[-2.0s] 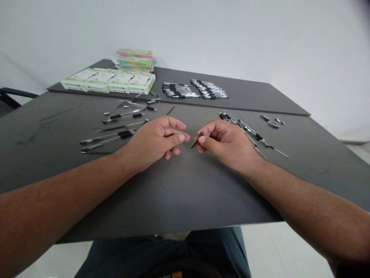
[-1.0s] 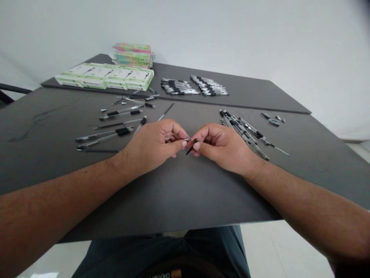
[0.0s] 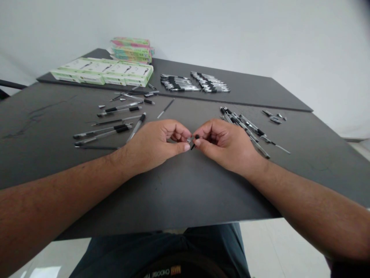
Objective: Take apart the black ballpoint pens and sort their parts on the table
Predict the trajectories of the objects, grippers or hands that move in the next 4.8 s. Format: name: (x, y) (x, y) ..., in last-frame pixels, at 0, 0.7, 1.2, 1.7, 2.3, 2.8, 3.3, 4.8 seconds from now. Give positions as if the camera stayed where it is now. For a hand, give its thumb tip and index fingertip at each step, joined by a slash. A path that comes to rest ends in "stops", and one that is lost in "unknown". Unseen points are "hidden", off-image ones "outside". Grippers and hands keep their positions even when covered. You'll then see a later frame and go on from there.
black pen cap clip: (195, 141) (192, 140) (192, 140) (190, 142) (188, 136) (192, 145) (193, 145) (191, 149)
clear pen cap: (189, 141) (189, 142) (189, 141) (189, 142) (189, 137) (192, 145) (193, 145) (191, 148)
left hand: (190, 148)/(188, 141) (191, 149)/(185, 144) (191, 149)/(185, 144) (193, 148)/(186, 142) (194, 142)/(186, 128) (191, 149)/(186, 139) (189, 144)/(193, 143) (195, 147)/(190, 148)
right hand: (196, 143)/(195, 142) (193, 145)/(191, 144) (192, 144)/(187, 143) (192, 143)/(190, 144) (187, 143)/(191, 147) (193, 144)/(192, 151) (192, 150)/(196, 152) (192, 153)/(198, 156)

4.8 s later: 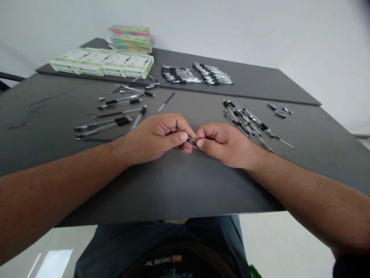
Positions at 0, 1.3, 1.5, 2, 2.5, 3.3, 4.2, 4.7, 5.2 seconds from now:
black pen cap clip: (191, 141) (192, 143) (192, 144) (194, 144) (205, 126) (206, 128) stops
clear pen cap: (191, 141) (192, 143) (192, 144) (194, 144) (204, 125) (205, 129) stops
clear pen barrel with black grip: hidden hidden hidden hidden hidden hidden (243, 95) (223, 101) (221, 102)
black ink refill: (166, 101) (166, 101) (166, 101) (166, 101) (166, 101) (166, 101) (166, 101) (166, 101) (169, 119)
left hand: (196, 140)/(190, 141) (200, 143)/(189, 142) (199, 145)/(189, 142) (197, 149)/(190, 143) (186, 132)/(185, 120) (184, 137)/(186, 131) (183, 136)/(184, 134) (166, 120)/(165, 117) (160, 120)/(164, 117)
right hand: (193, 146)/(199, 149) (194, 147)/(198, 150) (193, 147)/(199, 151) (193, 149)/(199, 152) (210, 129)/(208, 130) (243, 104)/(241, 101) (244, 98)/(238, 96) (227, 108)/(221, 103) (225, 109)/(218, 105)

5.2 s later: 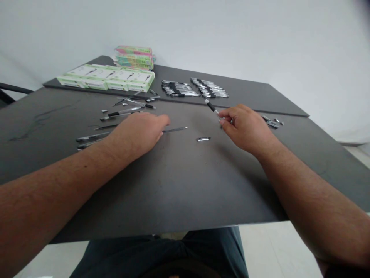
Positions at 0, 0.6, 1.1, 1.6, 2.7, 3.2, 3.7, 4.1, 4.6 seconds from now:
clear pen barrel with black grip: (218, 114) (213, 118) (212, 120) (211, 123) (210, 124) (213, 132) (213, 134) (208, 138) (210, 130)
black ink refill: (169, 130) (173, 135) (172, 137) (168, 158) (168, 159) (178, 154) (188, 126) (172, 124) (150, 100)
left hand: (160, 131)/(164, 128) (164, 133)/(172, 132) (161, 136)/(168, 126) (160, 134)/(162, 136) (158, 158)/(157, 160) (166, 153)/(167, 156) unknown
right hand: (222, 121)/(215, 117) (216, 125)/(210, 122) (215, 127)/(209, 122) (215, 130)/(209, 130) (213, 132)/(208, 132) (210, 143)/(205, 142) (198, 141)/(201, 149) (195, 143)/(197, 146) (206, 130)/(205, 134)

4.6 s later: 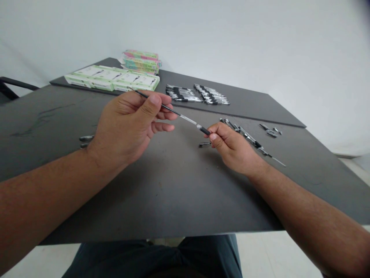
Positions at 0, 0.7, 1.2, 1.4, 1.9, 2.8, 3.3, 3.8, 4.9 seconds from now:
clear pen barrel with black grip: (212, 136) (212, 137) (208, 140) (205, 152) (222, 123) (218, 129) (218, 129) (216, 132) (204, 146)
black ink refill: (163, 106) (165, 108) (184, 129) (188, 143) (222, 119) (219, 126) (218, 127) (216, 129) (202, 144)
silver pen tip cone: (110, 111) (110, 111) (110, 111) (110, 111) (110, 111) (110, 111) (121, 107) (131, 103) (182, 129)
left hand: (172, 94)/(169, 103) (173, 94)/(170, 105) (191, 124)/(191, 126) (194, 148)/(201, 141) (184, 147)/(193, 136) (102, 76)/(105, 75) (109, 116)/(109, 116) (127, 108)/(127, 107) (184, 132)/(180, 130)
right hand: (209, 135)/(208, 139) (207, 136)/(207, 141) (204, 141)/(204, 145) (197, 151)/(198, 154) (216, 121)/(218, 124) (215, 128)/(213, 131) (215, 129)/(212, 132) (211, 130)/(210, 134) (204, 148)/(201, 150)

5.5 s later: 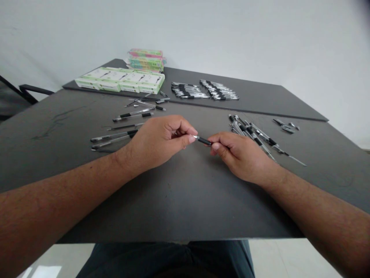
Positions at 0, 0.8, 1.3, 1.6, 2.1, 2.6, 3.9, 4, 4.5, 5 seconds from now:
black pen cap clip: (213, 144) (213, 144) (213, 144) (213, 144) (213, 144) (213, 144) (213, 144) (213, 144) (213, 144) (219, 133)
clear pen cap: (213, 145) (213, 145) (213, 145) (213, 145) (213, 145) (213, 145) (213, 145) (213, 145) (213, 145) (219, 133)
clear pen barrel with black grip: (214, 145) (216, 147) (215, 147) (214, 147) (215, 147) (214, 150) (227, 128) (234, 120) (206, 139) (197, 134)
black ink refill: (212, 144) (213, 146) (212, 147) (212, 147) (213, 146) (212, 150) (227, 126) (235, 117) (207, 138) (198, 133)
silver pen tip cone: (195, 137) (197, 139) (197, 140) (196, 141) (196, 140) (194, 143) (227, 108) (240, 94) (228, 127) (219, 122)
left hand: (193, 138)/(193, 138) (194, 140)/(194, 139) (194, 140)/(194, 140) (193, 140)/(194, 140) (193, 142)/(194, 140) (190, 142)/(190, 146) (193, 146)/(199, 132) (192, 147)/(200, 133) (192, 148)/(190, 149) (189, 142)/(190, 139)
right hand: (210, 147)/(206, 148) (208, 150)/(212, 152) (209, 148)/(211, 154) (209, 147)/(211, 154) (209, 148)/(211, 154) (207, 152)/(212, 159) (221, 130)/(221, 130) (226, 123)/(226, 125) (210, 147)/(208, 140) (220, 135)/(212, 127)

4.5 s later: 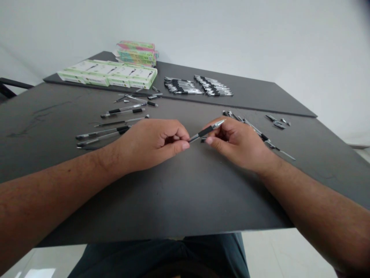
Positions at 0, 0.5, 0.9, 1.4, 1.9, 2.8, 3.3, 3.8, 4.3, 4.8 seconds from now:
black pen cap clip: (204, 140) (212, 130) (230, 111) (218, 119) (226, 112) (215, 127) (212, 126) (212, 136) (211, 94) hidden
clear pen cap: (204, 140) (212, 130) (232, 111) (220, 120) (228, 114) (217, 128) (213, 126) (213, 135) (210, 93) hidden
clear pen barrel with black grip: (199, 135) (190, 131) (188, 130) (190, 133) (189, 129) (189, 136) (188, 133) (189, 138) (197, 96) (182, 95)
black ink refill: (200, 134) (192, 130) (189, 130) (192, 132) (190, 129) (190, 136) (189, 133) (190, 138) (197, 96) (182, 95)
silver pen tip cone: (220, 123) (212, 117) (209, 118) (211, 124) (211, 119) (210, 130) (209, 128) hidden hidden hidden
left hand: (185, 144)/(183, 146) (181, 138)/(183, 136) (181, 137)/(185, 134) (181, 139)/(186, 136) (179, 135)/(184, 132) (180, 140)/(184, 141) (178, 136)/(181, 139) (180, 138)/(184, 141) (178, 126)/(176, 121) (178, 131)/(177, 128)
right hand: (203, 143)/(201, 136) (214, 132)/(205, 124) (225, 110)/(222, 105) (216, 120)/(212, 114) (229, 110)/(221, 110) (213, 127)/(216, 126) (213, 123)/(216, 128) (206, 139)/(200, 138) (211, 97)/(208, 96) (192, 94)/(192, 92)

